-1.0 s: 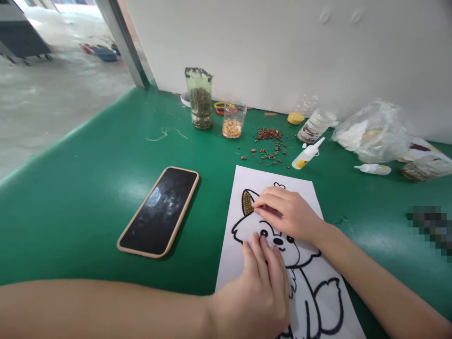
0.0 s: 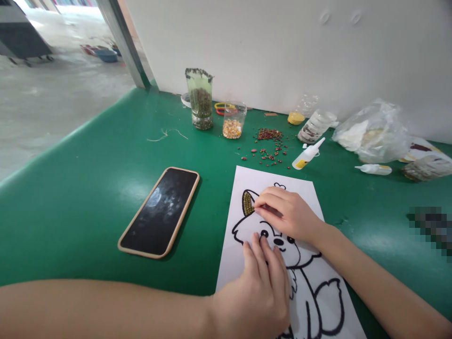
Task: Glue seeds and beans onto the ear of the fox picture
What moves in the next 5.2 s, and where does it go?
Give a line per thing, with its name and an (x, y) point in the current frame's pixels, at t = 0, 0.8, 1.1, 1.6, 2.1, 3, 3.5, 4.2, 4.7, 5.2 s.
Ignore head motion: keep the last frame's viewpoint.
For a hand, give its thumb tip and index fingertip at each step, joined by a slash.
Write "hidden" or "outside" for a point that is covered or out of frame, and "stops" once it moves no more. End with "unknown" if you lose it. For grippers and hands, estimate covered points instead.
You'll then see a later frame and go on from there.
right hand: (260, 207)/(256, 211) (270, 194)/(264, 198) (277, 184)/(274, 183) (284, 171)/(278, 156) (284, 170)/(276, 160) (283, 171)/(280, 171) (262, 201)/(257, 204) (262, 203)/(259, 206) stops

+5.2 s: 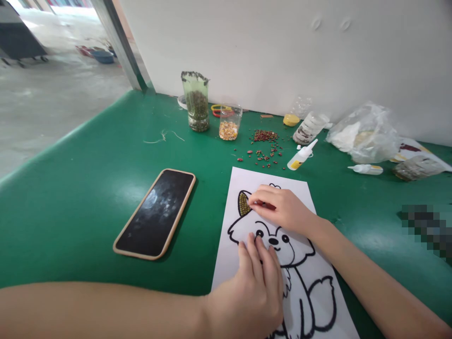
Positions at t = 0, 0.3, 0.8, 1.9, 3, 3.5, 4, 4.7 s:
right hand: (257, 206)/(251, 208) (256, 205)/(251, 208) (256, 207)/(252, 207) (253, 210)/(249, 208) (256, 209)/(249, 202) (261, 224)/(245, 207) (275, 202)/(264, 191) (261, 147)/(260, 150)

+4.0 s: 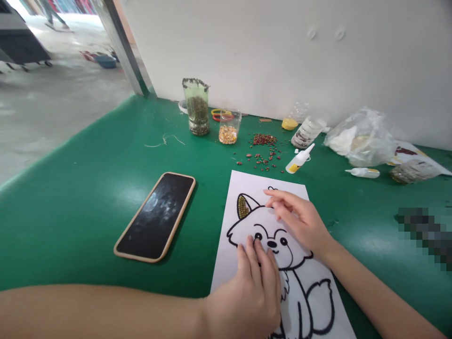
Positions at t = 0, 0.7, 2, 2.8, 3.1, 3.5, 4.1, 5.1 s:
right hand: (273, 206)/(263, 195) (260, 152)/(259, 154) (257, 206)/(254, 209) (257, 206)/(255, 209) (254, 203)/(249, 206) (256, 204)/(251, 207) (254, 204)/(249, 208) (253, 206)/(250, 209)

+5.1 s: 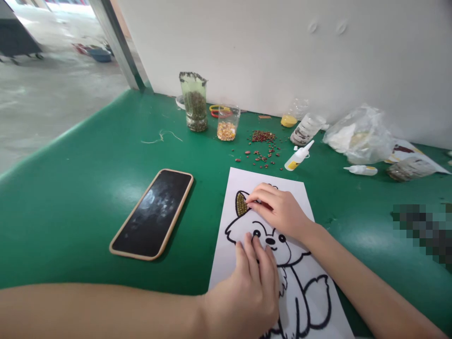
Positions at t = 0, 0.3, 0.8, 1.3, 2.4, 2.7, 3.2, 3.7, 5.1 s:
right hand: (252, 203)/(249, 206) (250, 204)/(248, 206) (256, 208)/(245, 203) (248, 211)/(243, 199) (250, 209)/(243, 204) (256, 209)/(247, 207) (263, 199)/(257, 199) (269, 170)/(269, 167) (257, 193)/(257, 196)

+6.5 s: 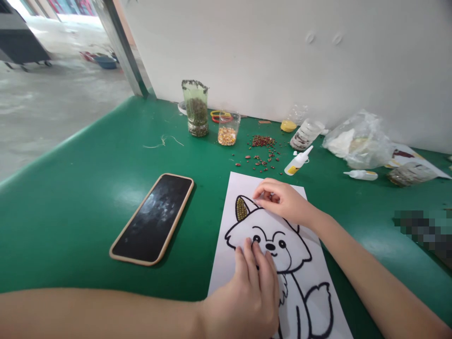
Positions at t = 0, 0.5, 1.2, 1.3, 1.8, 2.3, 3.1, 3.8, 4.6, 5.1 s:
right hand: (258, 201)/(254, 202) (255, 202)/(253, 206) (252, 204)/(251, 207) (251, 203)/(250, 206) (248, 201)/(253, 202) (249, 201)/(253, 202) (248, 200)/(251, 202) (254, 193)/(249, 196) (255, 204)/(248, 206) (257, 203)/(251, 205)

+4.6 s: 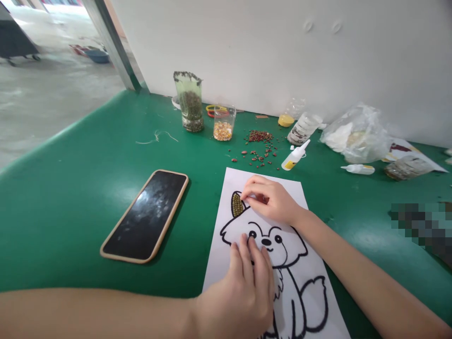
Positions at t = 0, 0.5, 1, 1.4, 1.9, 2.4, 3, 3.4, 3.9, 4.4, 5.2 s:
white glue bottle with yellow label and long nozzle: (295, 157) (295, 157) (295, 157) (295, 157) (295, 157) (295, 157) (295, 157) (295, 157) (295, 154) (282, 150) (267, 174)
left hand: (264, 286)/(270, 252) (265, 286)/(270, 252) (269, 289)/(270, 253) (266, 285)/(269, 252) (264, 296)/(265, 278) (248, 179)/(242, 169) (228, 230)/(238, 175) (228, 247)/(234, 176) stops
right hand: (250, 200)/(243, 202) (252, 198)/(246, 201) (257, 175)/(258, 176) (262, 167)/(264, 166) (258, 173)/(257, 172) (259, 173)/(257, 172) (272, 164)/(276, 171) (329, 153)/(349, 138) (288, 161)/(293, 151) (282, 165)/(284, 156) (283, 160)/(272, 161)

